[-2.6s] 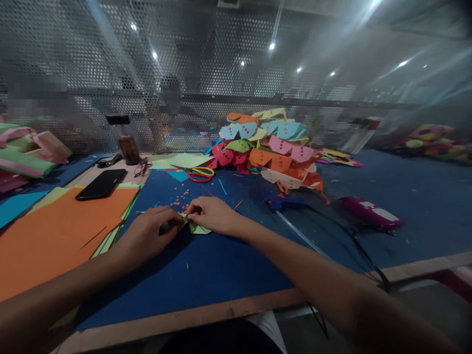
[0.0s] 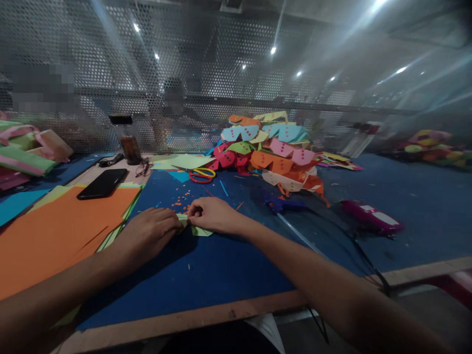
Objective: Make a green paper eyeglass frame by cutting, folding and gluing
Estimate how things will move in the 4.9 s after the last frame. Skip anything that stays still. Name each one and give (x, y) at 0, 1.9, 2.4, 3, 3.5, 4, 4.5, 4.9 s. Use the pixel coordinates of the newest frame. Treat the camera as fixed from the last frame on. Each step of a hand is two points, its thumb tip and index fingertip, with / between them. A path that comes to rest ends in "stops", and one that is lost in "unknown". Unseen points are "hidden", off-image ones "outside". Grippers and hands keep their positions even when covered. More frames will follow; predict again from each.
left hand: (177, 225)/(179, 231) (175, 236)/(178, 240) (174, 238)/(179, 243) (167, 234)/(183, 236) (173, 235)/(191, 235) (175, 239)/(192, 238) stops

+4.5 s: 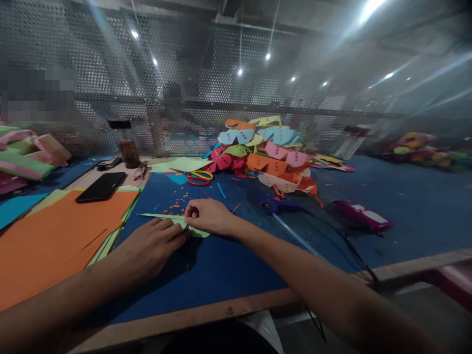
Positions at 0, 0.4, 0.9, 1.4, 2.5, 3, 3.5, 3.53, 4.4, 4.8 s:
light green paper eyeglass frame: (184, 224) (185, 224) (186, 224) (185, 221) (178, 197) (190, 205) (183, 230) (183, 230) (174, 241) (175, 242)
left hand: (173, 241)/(193, 238) (171, 240)/(192, 236) (172, 239)/(191, 237) (170, 213)/(178, 205) (160, 199)/(165, 205) (182, 208)/(180, 214) (195, 198)/(189, 212) (195, 199)/(189, 213) (189, 200)/(178, 214) (186, 201)/(177, 214)
right hand: (189, 219)/(187, 218) (189, 218)/(187, 217) (196, 219)/(197, 217) (192, 213)/(192, 214) (206, 174)/(210, 163) (204, 168)/(207, 180) (188, 184)/(196, 195) (187, 186)/(195, 197) (185, 194)/(192, 202) (185, 199)/(187, 201)

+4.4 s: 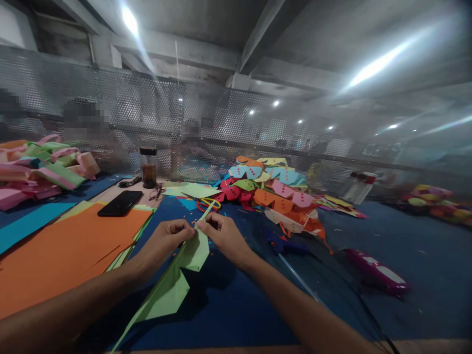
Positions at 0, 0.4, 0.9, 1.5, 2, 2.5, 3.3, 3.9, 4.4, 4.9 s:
light green paper eyeglass frame: (181, 268) (181, 269) (181, 269) (187, 270) (191, 266) (194, 267) (197, 265) (198, 258) (200, 251) (200, 250)
left hand: (199, 228)/(188, 241) (196, 229)/(186, 240) (196, 229)/(192, 240) (198, 231)/(189, 240) (197, 229)/(188, 242) (204, 234)/(195, 246) (206, 239)/(196, 251) (203, 239)/(195, 250) (204, 239)/(197, 246) (203, 241)/(199, 244)
right hand: (196, 223)/(201, 231) (196, 227)/(196, 229) (196, 229)/(195, 231) (198, 230)/(192, 229) (198, 231)/(192, 229) (198, 226)/(199, 230) (198, 221)/(209, 234) (200, 217)/(209, 231) (213, 205)/(212, 226) (205, 214)/(209, 227)

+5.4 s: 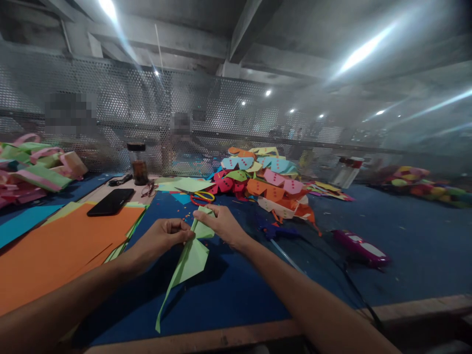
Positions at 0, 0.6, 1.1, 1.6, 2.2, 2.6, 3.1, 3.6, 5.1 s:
light green paper eyeglass frame: (195, 240) (192, 227) (181, 206) stops
left hand: (197, 233)/(191, 240) (193, 223)/(186, 234) (180, 204)/(176, 211) (181, 206)/(177, 212) (177, 206)/(171, 214) (177, 206)/(171, 216) (178, 206)/(172, 215) (178, 206)/(172, 215) (180, 208)/(176, 217)
right hand: (193, 212)/(199, 220) (201, 202)/(202, 204) (180, 223)/(184, 230) (176, 236)/(185, 243) (193, 223)/(183, 214) (183, 236)/(174, 230) (181, 235)/(177, 230) (181, 232)/(180, 229) (178, 230)/(187, 211)

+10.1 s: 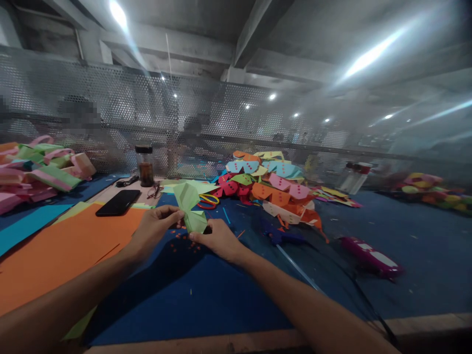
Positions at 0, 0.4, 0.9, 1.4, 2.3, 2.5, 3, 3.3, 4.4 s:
right hand: (189, 235)/(192, 240) (191, 235)/(196, 239) (189, 231)/(188, 238) (190, 228)/(191, 235) (191, 227)/(191, 228) (192, 229)/(190, 227) (195, 217)/(194, 231) (202, 209)/(204, 218) (207, 207)/(207, 217)

